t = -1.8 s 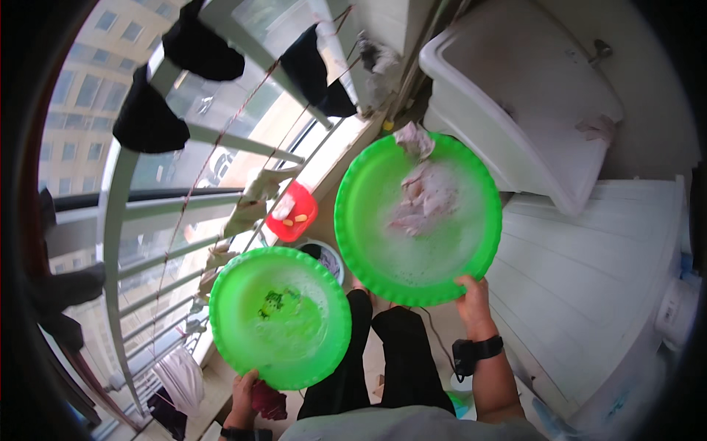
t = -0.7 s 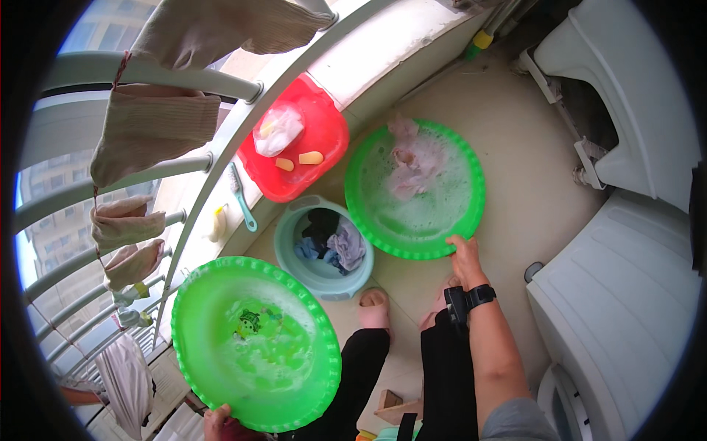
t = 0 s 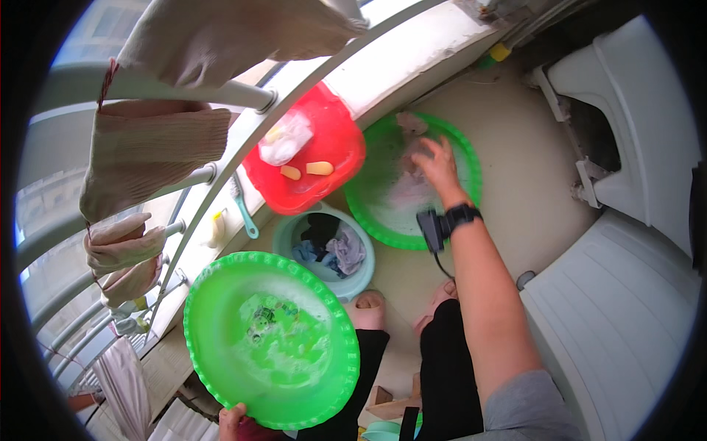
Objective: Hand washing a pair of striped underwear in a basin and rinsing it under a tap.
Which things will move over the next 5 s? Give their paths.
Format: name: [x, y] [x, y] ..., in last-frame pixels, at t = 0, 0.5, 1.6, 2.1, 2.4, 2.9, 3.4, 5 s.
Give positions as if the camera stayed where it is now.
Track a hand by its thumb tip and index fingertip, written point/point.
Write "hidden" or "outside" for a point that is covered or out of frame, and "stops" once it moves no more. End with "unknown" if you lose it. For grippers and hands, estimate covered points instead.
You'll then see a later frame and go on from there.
green basin with cartoon print: [272, 340] [283, 353] hidden [668, 141] hidden hidden [680, 122] [674, 109]
maroon striped underwear: [257, 432] outside hidden hidden hidden hidden hidden hidden
small pale pink garment: [412, 126] [408, 159] hidden hidden hidden hidden hidden hidden
left hand: [238, 405]/[256, 397] [247, 421]/[259, 417] unknown
right hand: [415, 154]/[420, 143] [436, 244]/[438, 225] unknown

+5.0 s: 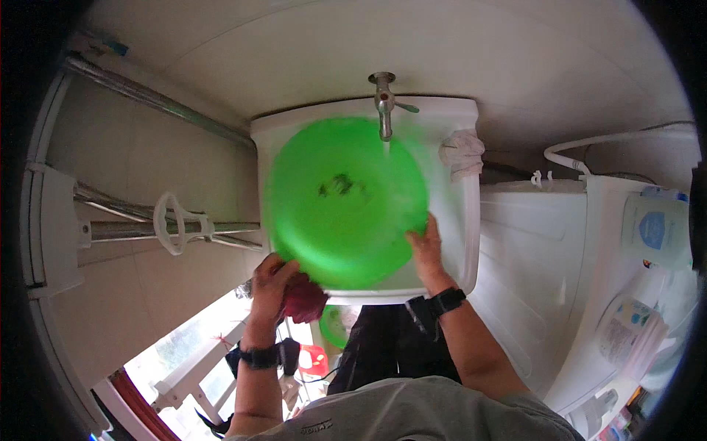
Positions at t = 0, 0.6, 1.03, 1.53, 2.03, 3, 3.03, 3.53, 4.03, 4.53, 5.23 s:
green basin with cartoon print: [347, 202] [362, 205] [385, 206] stops
maroon striped underwear: [304, 299] [318, 288] [376, 204] [376, 204] [379, 201] [375, 190] [378, 191] [350, 194] [377, 217] [375, 202] [373, 200]
left hand: [296, 259]/[298, 258] [318, 244]/[316, 228] [345, 242]/[347, 231] [319, 265]/[319, 261] [317, 267]/[314, 270] [317, 267]/[315, 270] [318, 267]/[316, 270] [316, 266]/[314, 269] stops
right hand: [407, 229]/[422, 206] [405, 239]/[407, 229] [429, 232]/[446, 218] [456, 204]/[474, 183] [395, 206]/[391, 202] [392, 214]/[389, 202] [394, 219]/[392, 208] [413, 184]/[412, 175] [391, 230]/[389, 228] [395, 215]/[387, 196] [399, 203]/[401, 182]

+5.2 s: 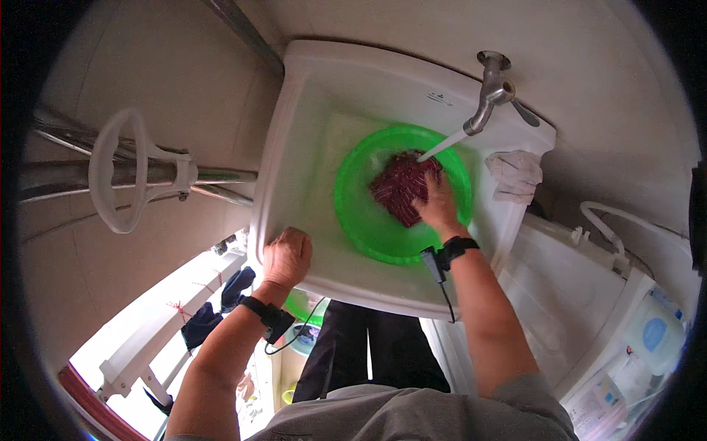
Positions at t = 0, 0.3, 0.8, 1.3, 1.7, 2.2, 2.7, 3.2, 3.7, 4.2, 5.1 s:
maroon striped underwear: [404, 186] [394, 203] [414, 191] [418, 193] [434, 219] [411, 190] [416, 197] [406, 196] [436, 211] [408, 182] [408, 207]
left hand: [307, 235]/[303, 239] [319, 234]/[324, 212] [396, 184]/[377, 165] [395, 208]/[399, 182] [439, 232]/[438, 225] [391, 177]/[382, 167] [396, 207]/[401, 184] [387, 211]/[388, 176] [444, 236]/[435, 228] [375, 183]/[366, 170] [367, 185]/[368, 183]
right hand: [419, 193]/[429, 172] [407, 216]/[404, 215] [458, 214]/[470, 196] [441, 207]/[443, 201] [450, 194]/[427, 195] [447, 191]/[447, 187] [487, 180]/[499, 165] [486, 174]/[494, 153] [453, 195]/[432, 190] [442, 189]/[447, 187] [433, 193]/[428, 188]

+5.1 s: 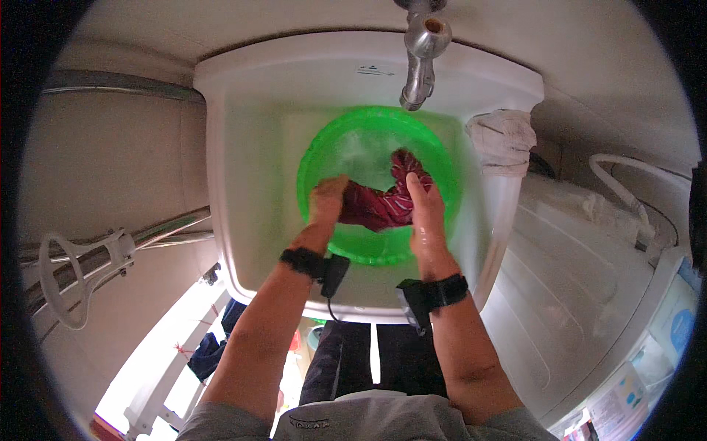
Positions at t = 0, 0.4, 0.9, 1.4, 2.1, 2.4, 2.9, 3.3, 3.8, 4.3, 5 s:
maroon striped underwear: [384, 201] [366, 171] [383, 181] [416, 208] [402, 191] [405, 204] [392, 170] [391, 218] [365, 219] [396, 243] [326, 225]
left hand: [339, 181]/[341, 179] [256, 165]/[282, 163] [372, 210]/[369, 179] [425, 233]/[418, 222] [375, 202]/[375, 184] [424, 224]/[417, 225] [363, 183]/[355, 173] [386, 234]/[388, 215] [364, 182]/[361, 178] [410, 253]/[410, 216] [320, 195]/[315, 194]
right hand: [410, 179]/[406, 172] [474, 195]/[472, 195] [418, 217]/[426, 199] [427, 178]/[406, 181] [411, 182]/[425, 176] [424, 179]/[410, 184] [420, 178]/[429, 173] [404, 191]/[395, 186] [393, 204]/[369, 202] [417, 196]/[390, 203] [412, 204]/[438, 187]

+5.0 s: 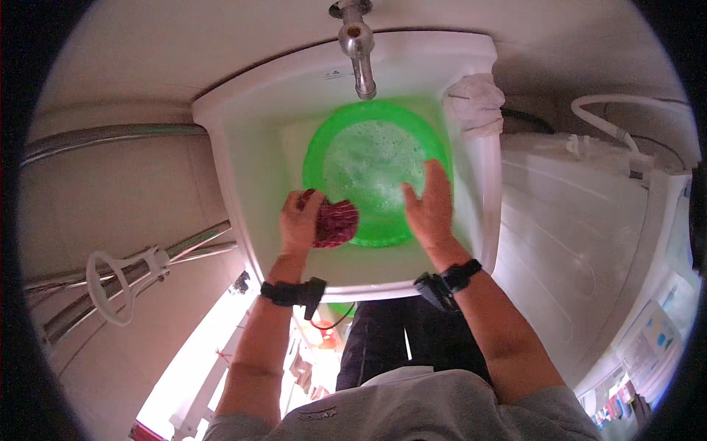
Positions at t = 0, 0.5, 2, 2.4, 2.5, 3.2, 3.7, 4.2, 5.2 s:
green basin with cartoon print: [377, 173] [353, 206] [371, 173] stops
maroon striped underwear: [333, 220] [294, 241] [359, 180] stops
metal tap lever: [360, 61] [360, 61] [362, 51] [399, 27] stops
left hand: [321, 194]/[316, 195] [280, 204]/[306, 198] [376, 91]/[391, 35] [391, 33]/[366, 5] [349, 105]/[331, 72] [302, 258]/[299, 261] stops
right hand: [404, 184]/[425, 164] [418, 208]/[423, 204] [480, 162]/[505, 144] [474, 158]/[494, 152] stops

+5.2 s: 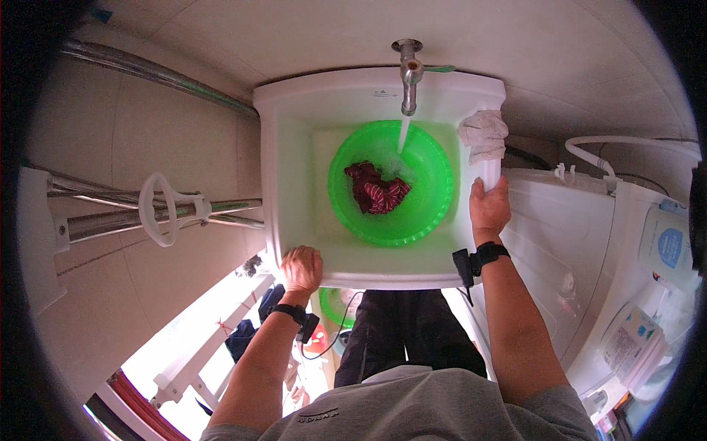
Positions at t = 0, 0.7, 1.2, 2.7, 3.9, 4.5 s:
left hand: [316, 251]/[313, 253] [316, 252]/[313, 252] [317, 252]/[314, 251] [317, 250]/[315, 251] [341, 226]/[342, 206] [356, 183]/[354, 185]

